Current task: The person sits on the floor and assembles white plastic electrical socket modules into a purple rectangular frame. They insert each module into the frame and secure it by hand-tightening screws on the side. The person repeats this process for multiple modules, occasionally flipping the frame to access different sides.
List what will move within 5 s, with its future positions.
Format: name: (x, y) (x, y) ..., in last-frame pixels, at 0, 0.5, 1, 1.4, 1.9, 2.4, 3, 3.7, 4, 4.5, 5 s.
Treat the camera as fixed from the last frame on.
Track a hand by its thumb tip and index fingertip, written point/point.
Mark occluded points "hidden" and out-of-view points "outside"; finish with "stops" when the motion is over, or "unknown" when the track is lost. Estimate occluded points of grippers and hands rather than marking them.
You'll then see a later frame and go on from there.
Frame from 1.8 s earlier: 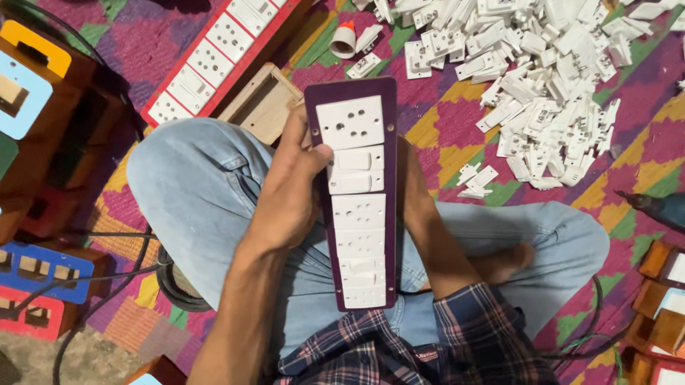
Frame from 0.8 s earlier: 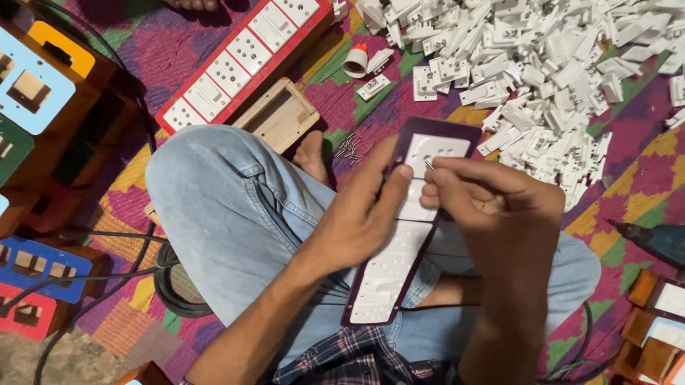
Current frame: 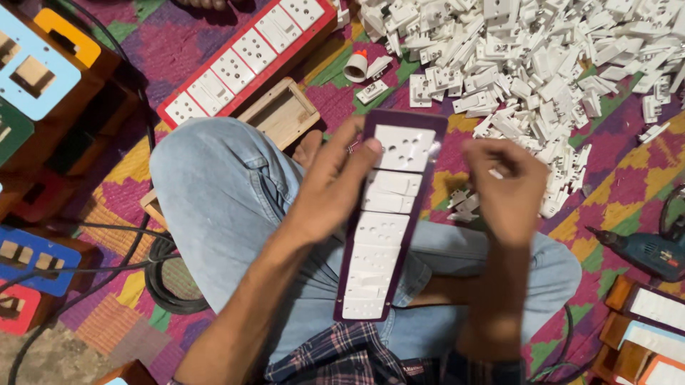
purple panel with white sockets and switches: (386, 216) (383, 228) (389, 251) (342, 246) (345, 248) (337, 245) (327, 253) (328, 252) (314, 221) (380, 209) (393, 195)
left hand: (379, 142)/(390, 127) (377, 149)/(394, 131) (395, 174)/(411, 168) (362, 163)/(412, 174) (354, 152)/(422, 173) (301, 133)/(416, 163) (306, 140)/(392, 158) (328, 159)/(378, 168) (289, 132)/(313, 131) (360, 116)/(363, 128) (417, 132)/(401, 94)
right hand: (468, 146)/(467, 144) (421, 167)/(411, 169) (468, 203)/(464, 197) (426, 195)/(438, 187) (408, 199)/(419, 193) (383, 206)/(393, 203) (378, 208)/(367, 192) (376, 223)/(376, 220) (362, 150)/(366, 133) (374, 147)/(392, 115) (448, 140)/(456, 135)

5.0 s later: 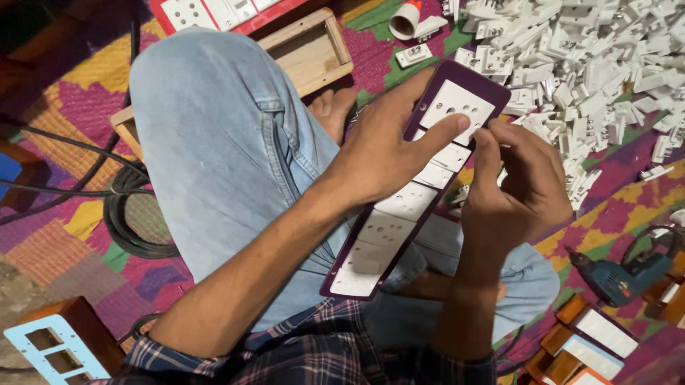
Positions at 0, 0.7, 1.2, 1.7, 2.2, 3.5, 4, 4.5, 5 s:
purple panel with white sockets and switches: (415, 184) (407, 198) (409, 207) (395, 205) (396, 206) (395, 214) (386, 223) (388, 212) (405, 166)
left hand: (466, 122)/(457, 72) (438, 126)/(419, 83) (440, 124)/(428, 104) (426, 119)/(472, 100) (432, 110)/(477, 101) (433, 122)/(470, 116) (425, 130)/(452, 120) (429, 130)/(434, 115) (450, 120)/(431, 77)
right hand: (489, 138)/(501, 135) (452, 134)/(460, 133) (457, 127)/(454, 126) (470, 146)/(472, 138) (467, 124)/(472, 118) (500, 127)/(485, 126) (482, 135)/(478, 123) (432, 113)/(437, 111) (407, 114)/(381, 96)

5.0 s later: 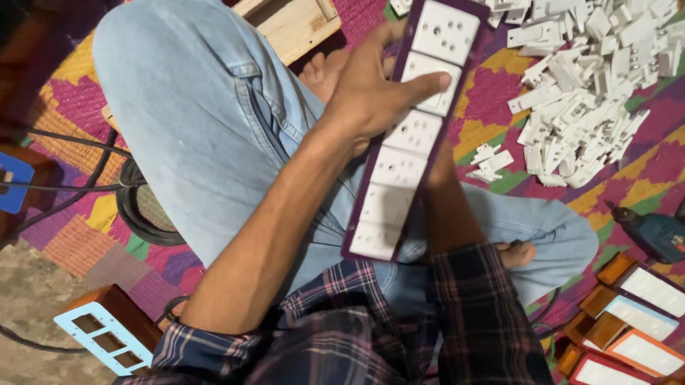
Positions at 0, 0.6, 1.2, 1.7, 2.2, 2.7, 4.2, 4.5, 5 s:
purple panel with white sockets and switches: (411, 130) (404, 145) (405, 149) (429, 159) (431, 163) (388, 172) (372, 194) stops
left hand: (459, 73)/(435, 23) (429, 104)/(427, 72) (426, 113)/(427, 77) (452, 138)/(454, 100) (456, 143)/(458, 109) (409, 124)/(427, 83) (421, 120)/(446, 138) (415, 121)/(438, 128) (412, 119)/(426, 138)
right hand: (408, 71)/(380, 53) (395, 80)/(374, 50) (436, 87)/(398, 46) (490, 144)/(542, 117) (480, 130)/(535, 118) (431, 117)/(430, 108) (444, 141)/(447, 133) (445, 144)/(448, 132) (433, 148)/(450, 134)

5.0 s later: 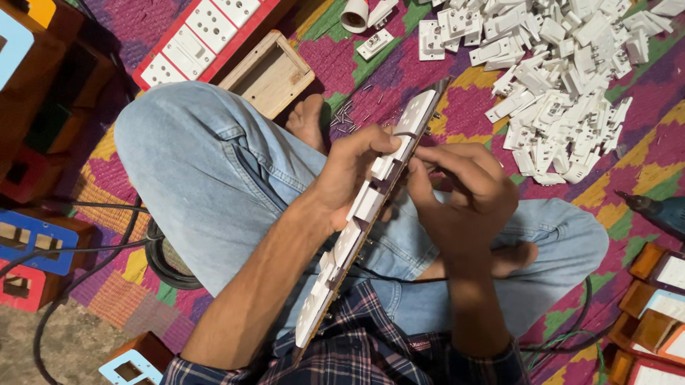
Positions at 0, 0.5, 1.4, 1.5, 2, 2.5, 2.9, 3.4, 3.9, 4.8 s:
purple panel with white sockets and switches: (366, 214) (368, 212) (365, 211) (366, 211) (345, 202) (352, 208) (360, 212) (361, 211) (361, 213) (367, 189)
left hand: (390, 139)/(408, 154) (391, 136)/(412, 156) (386, 136)/(411, 154) (385, 136)/(410, 158) (354, 129)/(389, 139) (377, 133)/(401, 149) (388, 137)/(407, 170) (384, 134)/(405, 157) (383, 139)/(405, 154) (353, 115)/(351, 109)
right hand: (414, 161)/(425, 145) (415, 153)/(426, 140) (415, 149)/(416, 142) (425, 149)/(422, 143) (386, 137)/(382, 120) (435, 152)/(443, 147) (425, 154)/(448, 139) (408, 153)/(419, 144) (431, 166)/(427, 150) (371, 90)/(370, 79)

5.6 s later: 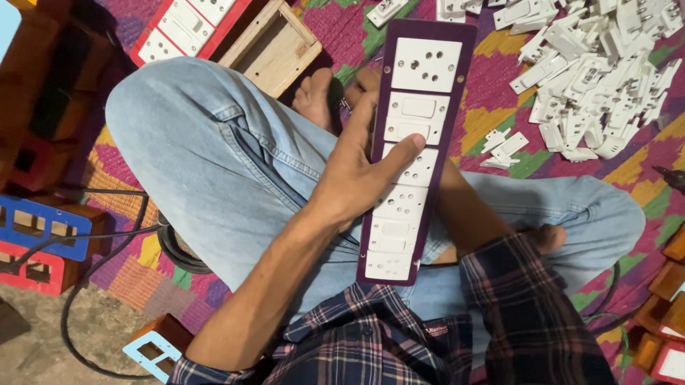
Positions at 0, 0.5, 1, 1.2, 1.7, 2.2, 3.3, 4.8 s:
purple panel with white sockets and switches: (412, 155) (410, 151) (428, 150) (420, 152) (399, 155) (376, 171) (403, 174) (405, 175)
left hand: (422, 143)/(407, 90) (422, 140)/(395, 90) (443, 152)/(415, 89) (436, 151)/(406, 92) (423, 135)/(402, 77) (368, 122)/(414, 106) (403, 128)/(435, 115) (405, 131)/(431, 119)
right hand: (366, 40)/(340, 42) (446, 102)/(433, 91) (475, 144)/(498, 141) (460, 138)/(489, 139) (453, 115)/(452, 109) (427, 112)/(426, 98) (437, 133)/(479, 92) (446, 140)/(448, 139)

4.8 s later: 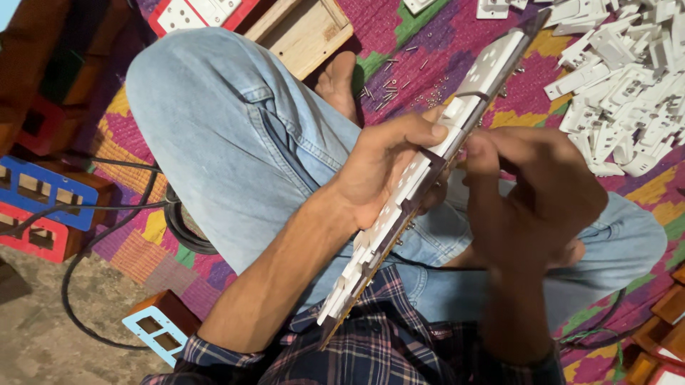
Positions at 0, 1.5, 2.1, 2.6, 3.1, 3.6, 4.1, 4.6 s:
purple panel with white sockets and switches: (427, 176) (403, 115) (409, 91) (425, 97) (417, 99) (400, 133) (415, 138) (437, 146)
left hand: (433, 130)/(461, 120) (404, 103)/(402, 46) (422, 104)/(384, 42) (433, 117)/(391, 53) (428, 111)/(390, 38) (396, 90)/(439, 66) (414, 95)/(454, 86) (436, 109)/(476, 107)
right hand: (477, 144)/(479, 144) (430, 110)/(427, 99) (370, 42)/(352, 31) (474, 116)/(481, 106) (474, 87)/(468, 88) (453, 105)/(451, 96) (504, 119)/(544, 109) (476, 131)/(529, 102)

